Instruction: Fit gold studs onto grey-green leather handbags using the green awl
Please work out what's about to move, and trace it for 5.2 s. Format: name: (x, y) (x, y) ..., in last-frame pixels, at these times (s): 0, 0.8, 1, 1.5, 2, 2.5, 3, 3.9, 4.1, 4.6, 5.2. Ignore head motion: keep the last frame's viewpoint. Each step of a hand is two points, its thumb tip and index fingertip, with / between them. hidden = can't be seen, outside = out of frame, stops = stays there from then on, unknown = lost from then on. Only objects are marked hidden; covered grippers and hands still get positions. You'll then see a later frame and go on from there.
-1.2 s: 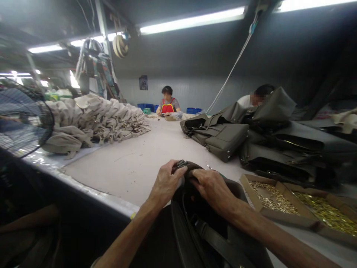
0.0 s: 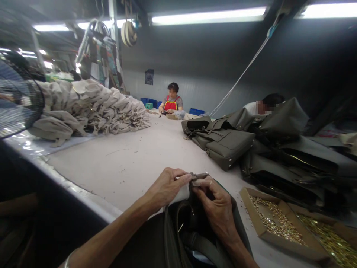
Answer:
grey-green leather handbag: (192, 231) (194, 229) (198, 237) (206, 254) (207, 258) outside (198, 249) (192, 253) (195, 251) (182, 243) (196, 259)
green-handled awl: (220, 188) (220, 188) (220, 188) (220, 188) (220, 188) (220, 188) (217, 189) (196, 195) (196, 196) (190, 192) (192, 186)
left hand: (195, 176)/(194, 186) (199, 179)/(203, 181) (200, 179)/(203, 183) (202, 188)/(193, 181) (203, 194)/(193, 190) (198, 204)/(187, 200) (188, 190)/(176, 184) (192, 185)/(183, 183) (194, 184)/(185, 182) (190, 183)/(183, 180) (193, 187)/(184, 182)
right hand: (196, 186)/(194, 188) (197, 184)/(204, 190) (199, 181)/(204, 189) (203, 178)/(201, 167) (202, 186)/(202, 191) (197, 189)/(196, 196) (225, 180)/(226, 179) (212, 210)/(202, 190) (213, 210)/(203, 189) (211, 210)/(198, 185) (212, 204)/(199, 188)

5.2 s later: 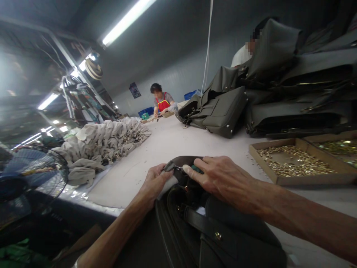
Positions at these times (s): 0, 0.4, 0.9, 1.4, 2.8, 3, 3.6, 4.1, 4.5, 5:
grey-green leather handbag: (198, 227) (187, 219) (200, 222) (200, 218) (207, 214) (208, 213) (197, 218) (201, 226) (204, 224) (203, 223)
green-handled awl: (193, 170) (190, 175) (195, 172) (195, 170) (204, 167) (200, 169) (197, 170) (193, 169) (194, 170) (198, 173)
right hand: (199, 177)/(185, 170) (196, 185)/(181, 168) (201, 177)/(190, 168) (198, 177)/(185, 169) (204, 173)/(196, 169) (204, 174)/(194, 169) (196, 180)/(186, 169) (193, 176)/(183, 166) (191, 176)/(183, 172) (195, 178)/(186, 173)

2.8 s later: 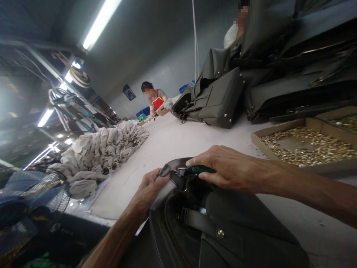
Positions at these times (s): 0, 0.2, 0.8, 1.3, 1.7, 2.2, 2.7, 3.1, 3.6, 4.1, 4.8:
grey-green leather handbag: (209, 223) (210, 222) (198, 228) (203, 239) (207, 235) (205, 235) (195, 225) (195, 224) (197, 226) (195, 228) (186, 228)
green-handled awl: (198, 170) (194, 173) (188, 176) (186, 173) (187, 174) (190, 178) (191, 180) (191, 180) (191, 179) (198, 181) (189, 184)
left hand: (172, 174)/(172, 175) (173, 175)/(173, 176) (171, 175)/(171, 174) (169, 176)/(169, 176) (167, 175)/(168, 174) (165, 173)/(167, 175) (165, 171)/(168, 168) (166, 171)/(169, 168) (166, 173)/(167, 167) (162, 172)/(165, 168) (162, 174)/(163, 169)
right hand: (201, 175)/(191, 171) (201, 176)/(189, 172) (193, 185)/(180, 173) (189, 180)/(177, 169) (185, 181)/(177, 176) (189, 185)/(179, 178) (189, 185)/(178, 173) (190, 183)/(179, 171) (187, 180)/(178, 171) (196, 184)/(190, 178) (190, 191)/(177, 182)

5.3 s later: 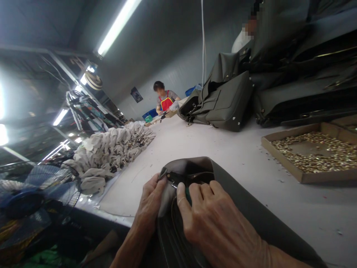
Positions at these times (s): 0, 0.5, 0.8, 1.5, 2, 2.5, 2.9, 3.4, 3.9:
grey-green leather handbag: (209, 212) (198, 228) (193, 227) (189, 230) (196, 230) (199, 231) (202, 234) (208, 241) hidden
green-handled awl: (186, 191) (190, 192) (183, 196) (191, 198) (195, 190) (188, 188) (186, 188) (189, 188) (193, 182)
right hand: (188, 207)/(181, 190) (191, 202)/(183, 184) (191, 204)/(176, 182) (194, 206)/(179, 185) (195, 195)/(180, 181) (196, 195)/(180, 182) (194, 195)/(178, 180) (199, 194)/(180, 180) (196, 187)/(182, 174)

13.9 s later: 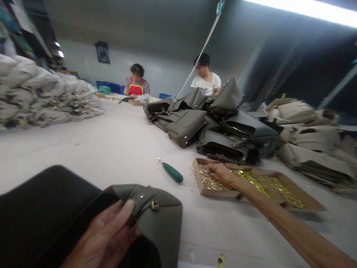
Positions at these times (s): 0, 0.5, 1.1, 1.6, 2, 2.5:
grey-green leather handbag: (100, 216) (72, 248) (58, 261) (71, 256) (68, 259) (67, 261)
gold stud: hidden (190, 167) (135, 191) (130, 191) (131, 195) hidden
left hand: (139, 210)/(137, 201) (132, 199)/(142, 204) (124, 194)/(130, 205) (124, 193)/(135, 200) (126, 194)/(137, 200) (127, 193)/(137, 197)
right hand: (210, 174)/(212, 175) (191, 168)/(191, 171) (135, 191)/(140, 195) (131, 192)/(139, 202) (134, 192)/(139, 196) (131, 189)/(137, 193)

